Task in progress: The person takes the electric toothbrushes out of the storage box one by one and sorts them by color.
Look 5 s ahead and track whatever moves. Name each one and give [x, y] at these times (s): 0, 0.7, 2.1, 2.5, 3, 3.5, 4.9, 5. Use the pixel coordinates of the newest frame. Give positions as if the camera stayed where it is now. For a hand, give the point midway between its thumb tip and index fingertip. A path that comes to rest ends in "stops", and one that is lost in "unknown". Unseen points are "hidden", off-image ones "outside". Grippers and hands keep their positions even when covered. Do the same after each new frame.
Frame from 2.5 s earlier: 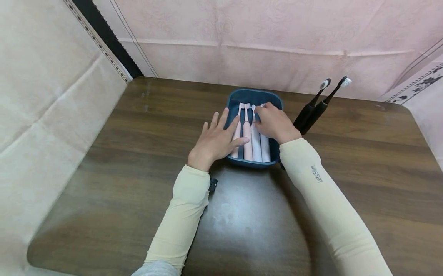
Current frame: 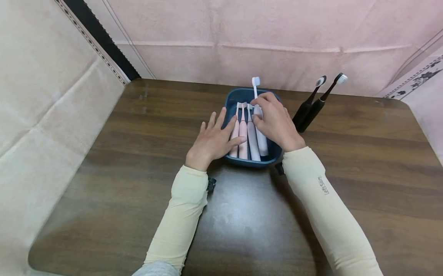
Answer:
white electric toothbrush: [259, 117] [266, 96] [337, 88] [371, 88] [371, 98] [360, 105] stops
right hand: [251, 110] [260, 89] [336, 80] [372, 78] [372, 87] [359, 96] [354, 99] [354, 99]

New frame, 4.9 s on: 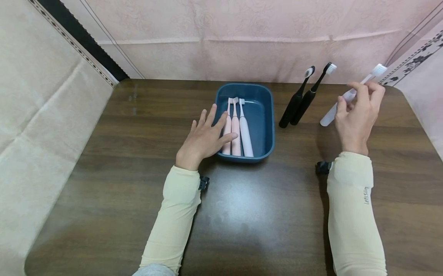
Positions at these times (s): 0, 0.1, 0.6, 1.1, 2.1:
right hand: [345, 89] [345, 89] [357, 84] [380, 79] unknown

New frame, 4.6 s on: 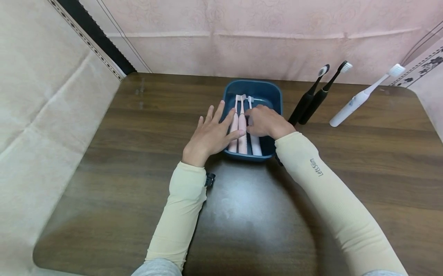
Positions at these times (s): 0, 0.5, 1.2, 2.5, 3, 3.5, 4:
white electric toothbrush: [253, 128] [253, 117] [263, 80] hidden [432, 86] [403, 92] [395, 96]
right hand: [244, 122] [246, 111] [255, 79] unknown

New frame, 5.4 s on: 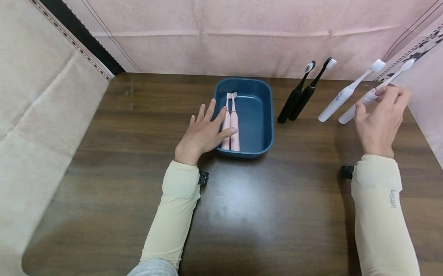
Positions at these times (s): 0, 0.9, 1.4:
right hand: [369, 97] [401, 74] [401, 51]

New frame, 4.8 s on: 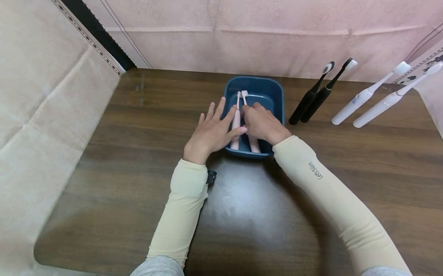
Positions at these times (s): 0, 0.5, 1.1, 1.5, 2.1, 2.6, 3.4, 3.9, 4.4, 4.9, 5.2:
pink electric toothbrush: [250, 123] [251, 114] [263, 85] [270, 79] [278, 77] [290, 81] [323, 86] [353, 91] [373, 88] [349, 96] [340, 99]
right hand: [238, 120] [243, 109] [256, 83] [262, 78] [269, 77] [280, 84] [312, 88] [343, 88] [363, 86] [341, 95] [333, 98]

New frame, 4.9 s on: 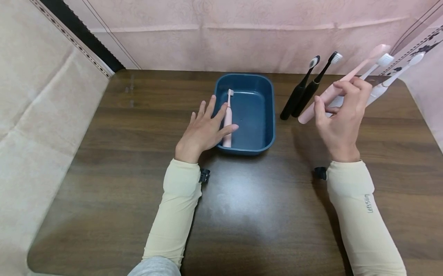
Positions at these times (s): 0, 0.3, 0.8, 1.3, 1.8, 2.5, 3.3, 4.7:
pink electric toothbrush: [335, 90] [327, 93] [321, 96] [318, 99] stops
right hand: [328, 89] [321, 92] [315, 97] [310, 101] [308, 100] [307, 100] [322, 93] [328, 53]

